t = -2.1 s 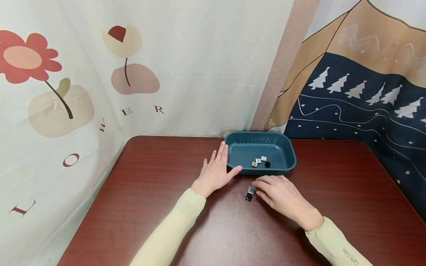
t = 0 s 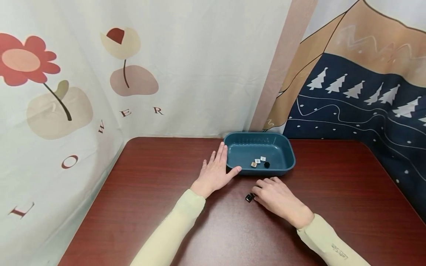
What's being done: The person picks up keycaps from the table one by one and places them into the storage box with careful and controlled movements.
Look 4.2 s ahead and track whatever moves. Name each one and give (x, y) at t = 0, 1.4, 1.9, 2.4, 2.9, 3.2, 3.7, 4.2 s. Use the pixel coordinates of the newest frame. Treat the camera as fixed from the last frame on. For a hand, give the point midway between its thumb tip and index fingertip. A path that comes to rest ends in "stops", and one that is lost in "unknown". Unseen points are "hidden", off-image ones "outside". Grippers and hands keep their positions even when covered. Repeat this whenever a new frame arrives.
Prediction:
gray translucent keycap: (253, 194) (265, 174) (273, 157) (273, 151) hidden hidden hidden hidden
right hand: (249, 196) (258, 175) (266, 158) (266, 150) (266, 150) (267, 151) (265, 155) (264, 155)

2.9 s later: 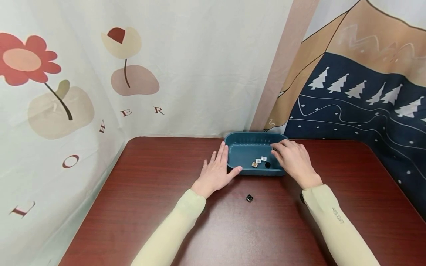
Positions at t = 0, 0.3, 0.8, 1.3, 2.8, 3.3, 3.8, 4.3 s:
right hand: (267, 149) (268, 151) (265, 155) (265, 155) (262, 170) (257, 181) (247, 192) (240, 197)

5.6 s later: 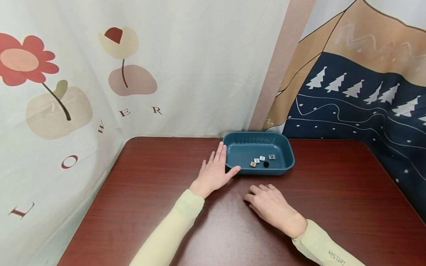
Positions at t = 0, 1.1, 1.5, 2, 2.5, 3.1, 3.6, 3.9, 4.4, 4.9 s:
black keycap: hidden (253, 196) (257, 189) (265, 180) (270, 173) (277, 165) (278, 158) (277, 155) (274, 154) (273, 154)
right hand: (242, 203) (247, 197) (252, 190) (258, 180) (263, 174) (269, 166) (271, 160) (269, 156) (266, 154) (265, 155)

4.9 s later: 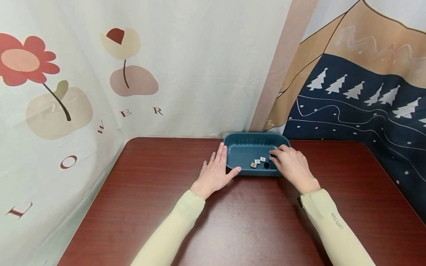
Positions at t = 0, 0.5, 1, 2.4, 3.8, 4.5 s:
black keycap: (274, 155) (273, 156) (276, 164) stops

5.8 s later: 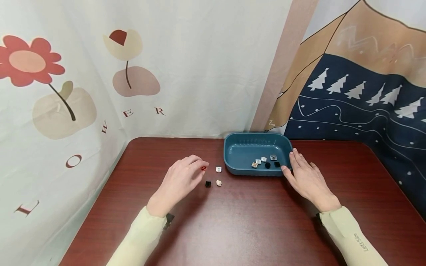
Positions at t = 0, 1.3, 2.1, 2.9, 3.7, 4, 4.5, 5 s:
red keycap: (203, 168) (238, 153) (243, 154) (242, 161) stops
left hand: (200, 169) (236, 155) (240, 156) (223, 147) (207, 165) (207, 173) (205, 184) (204, 186)

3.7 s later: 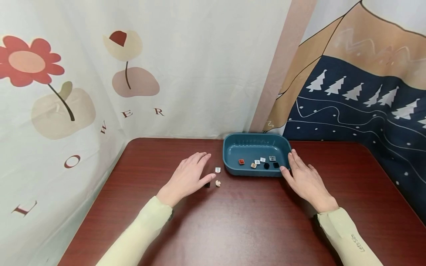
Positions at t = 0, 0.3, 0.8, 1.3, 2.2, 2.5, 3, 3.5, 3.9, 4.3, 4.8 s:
black keycap: (207, 185) (207, 185) (207, 185) (208, 184) (207, 185) (208, 184) (212, 180) (219, 174) (222, 169) (226, 165) (233, 162)
left hand: (206, 165) (206, 174) (205, 184) (203, 187) (200, 188) (200, 185) (206, 183) (215, 176) (218, 171) (223, 167) (229, 164)

